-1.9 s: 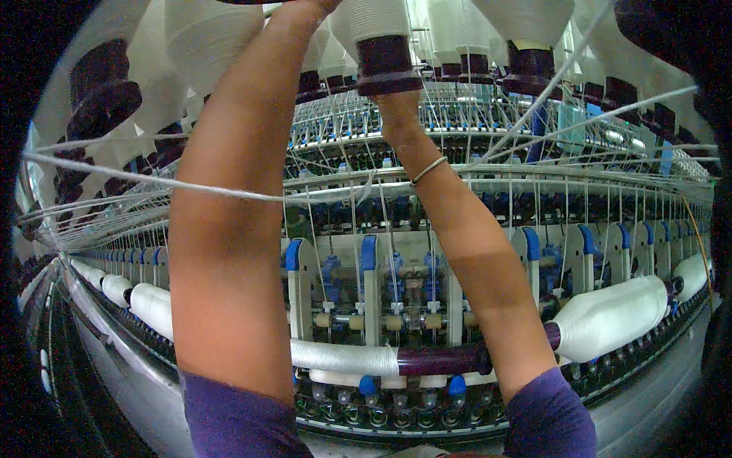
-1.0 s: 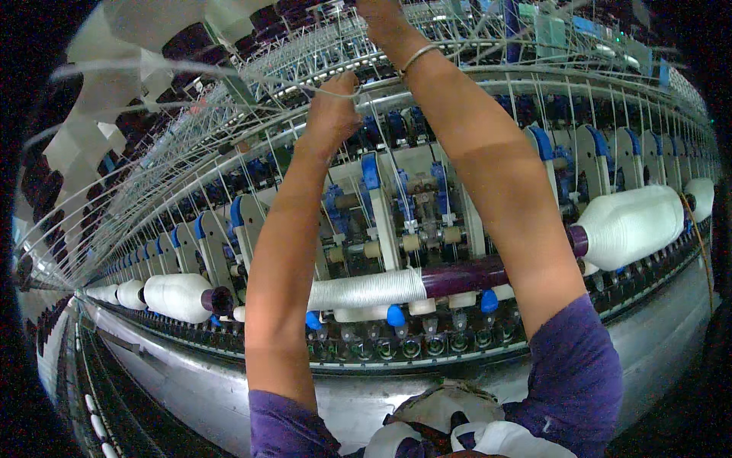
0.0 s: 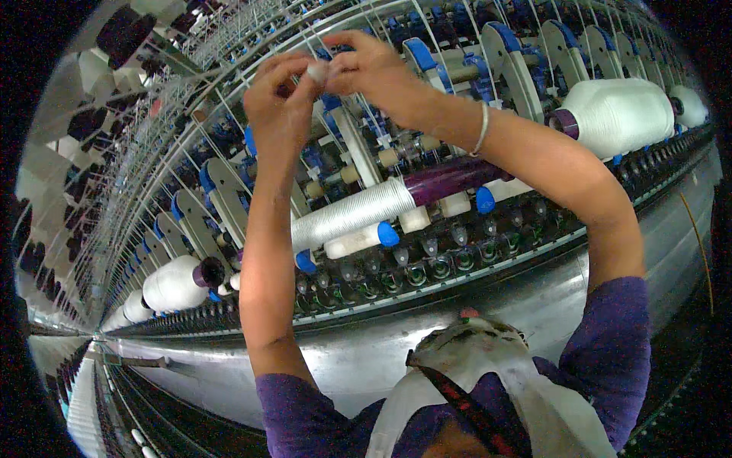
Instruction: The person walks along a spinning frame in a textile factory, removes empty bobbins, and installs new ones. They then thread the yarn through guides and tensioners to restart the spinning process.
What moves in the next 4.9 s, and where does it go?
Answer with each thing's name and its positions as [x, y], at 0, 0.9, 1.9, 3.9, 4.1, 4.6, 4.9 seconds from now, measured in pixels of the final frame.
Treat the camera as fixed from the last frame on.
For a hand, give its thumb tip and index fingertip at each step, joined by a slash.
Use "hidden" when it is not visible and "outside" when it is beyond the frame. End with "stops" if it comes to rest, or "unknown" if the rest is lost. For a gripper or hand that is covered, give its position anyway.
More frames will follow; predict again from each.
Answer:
white roving strand: [318, 72] [355, 101] [353, 99] hidden hidden hidden hidden
left hand: [325, 73]/[325, 62] [344, 104]/[343, 101] [322, 95]/[324, 89] [363, 118]/[365, 119] [362, 119]/[364, 120] [364, 120]/[362, 117] [361, 117]/[362, 112]
right hand: [328, 90]/[323, 47] [370, 101]/[366, 90] [370, 133]/[386, 133] [418, 353]/[428, 355] [412, 361]/[425, 373] [443, 341]/[440, 337] [523, 366]/[520, 360]

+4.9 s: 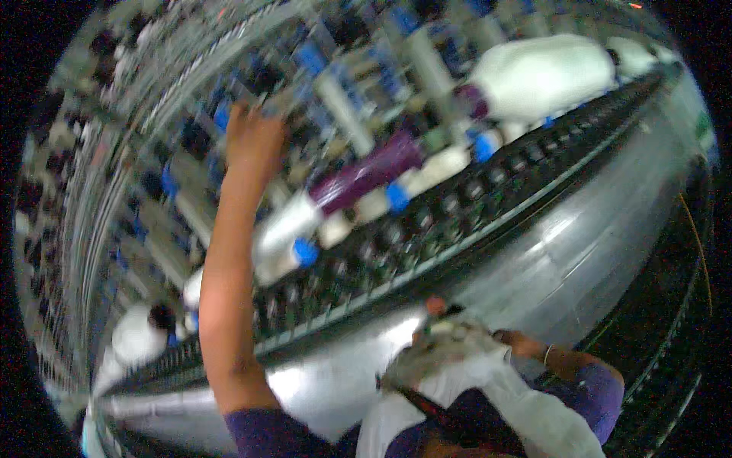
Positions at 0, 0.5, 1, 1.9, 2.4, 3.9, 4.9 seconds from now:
purple bobbin tube: [300, 214] [300, 214] [281, 190] [669, 252] [667, 221] [675, 126] [661, 81]
purple bobbin tube: hidden [645, 60] [645, 60] [645, 60] [645, 60] [645, 60] [674, 101]
bunch of white waste roving: hidden hidden hidden hidden [667, 249] [661, 78] hidden
left hand: [270, 135]/[271, 129] [269, 143]/[265, 133] [312, 194]/[282, 140] [669, 218]/[669, 228] [670, 232]/[669, 232] [664, 82]/[660, 75] [679, 90]/[674, 79]
right hand: [496, 346]/[492, 341] [493, 366]/[495, 363] [528, 387]/[530, 390] [680, 235]/[679, 229] [667, 257]/[665, 253] [686, 151]/[681, 152] [663, 96]/[660, 88]

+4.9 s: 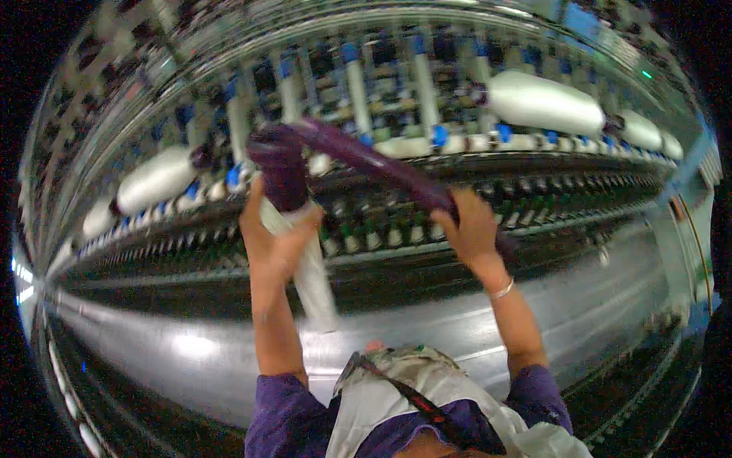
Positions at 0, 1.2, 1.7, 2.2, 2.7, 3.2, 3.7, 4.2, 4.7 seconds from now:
purple bobbin tube: [395, 174] [318, 126] [318, 126] [318, 126] [318, 126] [318, 126] [318, 126] [318, 126] hidden
purple bobbin tube: [297, 235] [333, 305] [266, 337] [295, 312] [293, 369] [320, 358] [321, 175] [295, 144] hidden
bunch of white waste roving: hidden [291, 285] [304, 360] [252, 380] [182, 386] [210, 373] [223, 383] hidden hidden
left hand: [314, 200]/[285, 166] [277, 265]/[294, 268] [298, 354]/[297, 347] [261, 374]/[242, 376] [195, 379]/[176, 383] [217, 374]/[203, 372] [231, 384]/[225, 382] [359, 407]/[365, 402] [291, 393]/[297, 387]
right hand: [435, 215]/[453, 193] [344, 294]/[343, 297] [378, 357]/[366, 360] [303, 281]/[288, 278] [339, 367]/[320, 350] [359, 367]/[348, 354] [358, 192]/[357, 158] [323, 136]/[315, 111] [330, 343]/[336, 338]

